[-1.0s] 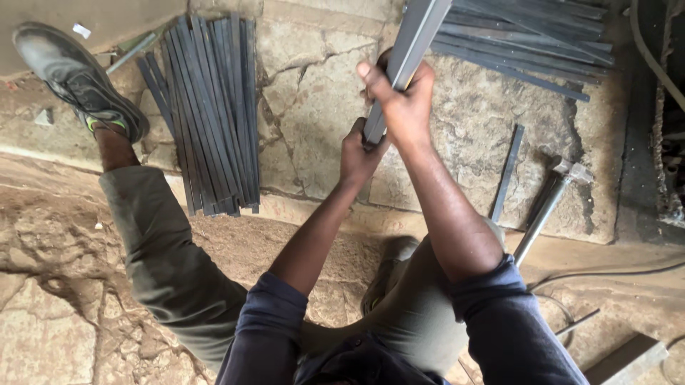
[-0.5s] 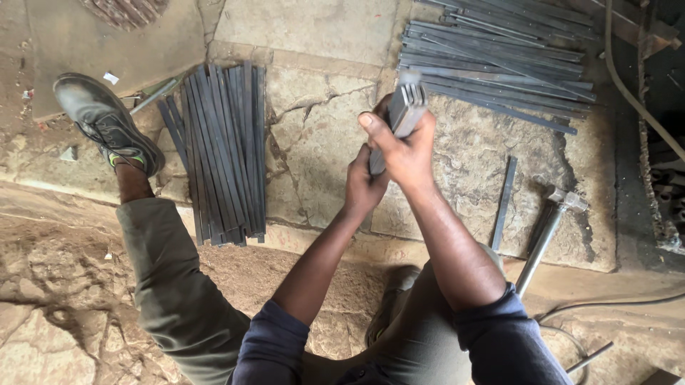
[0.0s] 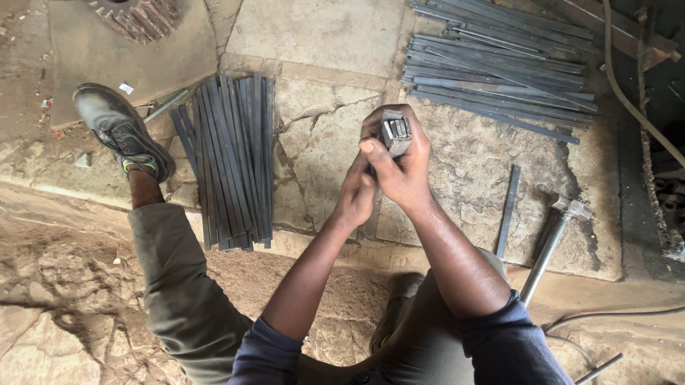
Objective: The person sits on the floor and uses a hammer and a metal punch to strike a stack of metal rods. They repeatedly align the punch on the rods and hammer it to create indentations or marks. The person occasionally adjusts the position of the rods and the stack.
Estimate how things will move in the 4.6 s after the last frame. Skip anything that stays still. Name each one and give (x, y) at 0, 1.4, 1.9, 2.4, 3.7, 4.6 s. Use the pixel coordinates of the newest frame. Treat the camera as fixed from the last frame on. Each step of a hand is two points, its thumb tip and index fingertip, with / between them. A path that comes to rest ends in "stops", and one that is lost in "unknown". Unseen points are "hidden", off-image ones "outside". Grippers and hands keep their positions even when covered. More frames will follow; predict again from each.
bundle of flat metal rods: (390, 148) (386, 152) (381, 162) (382, 160) (376, 136) (389, 152)
small bunch of flat metal rods: hidden hidden hidden (364, 153) (219, 118) (235, 165)
left hand: (366, 176)/(377, 138) (350, 164)/(351, 151) (356, 165)/(354, 142) (372, 170)/(366, 156) (241, 156)/(238, 159) (179, 226)/(165, 213)
right hand: (362, 139)/(375, 125) (370, 125)/(380, 120) (363, 136)/(370, 98) (363, 147)/(369, 104) (364, 116)/(373, 117) (376, 123)/(383, 121)

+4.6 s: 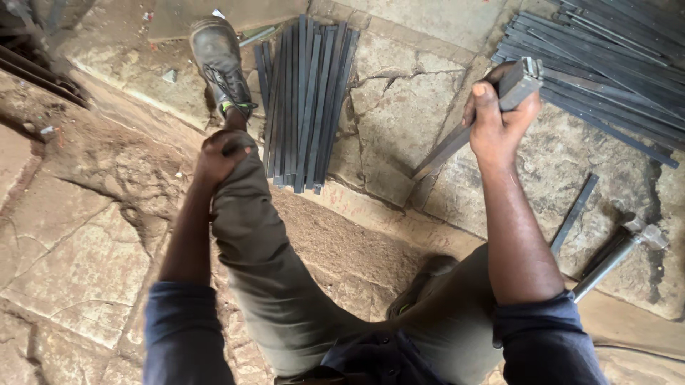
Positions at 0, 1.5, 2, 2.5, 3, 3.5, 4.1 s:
bundle of flat metal rods: (482, 120) hidden (532, 193) (503, 176) (492, 176) stops
steel-handled hammer: (614, 258) (614, 258) (614, 258) (614, 258) (608, 265) (637, 292) (634, 287)
left hand: (248, 149)/(238, 133) (384, 148)/(399, 127) (504, 189)/(501, 169) (484, 182)/(469, 170) (477, 181)/(465, 168) (474, 177)/(463, 166) (476, 175)/(466, 163)

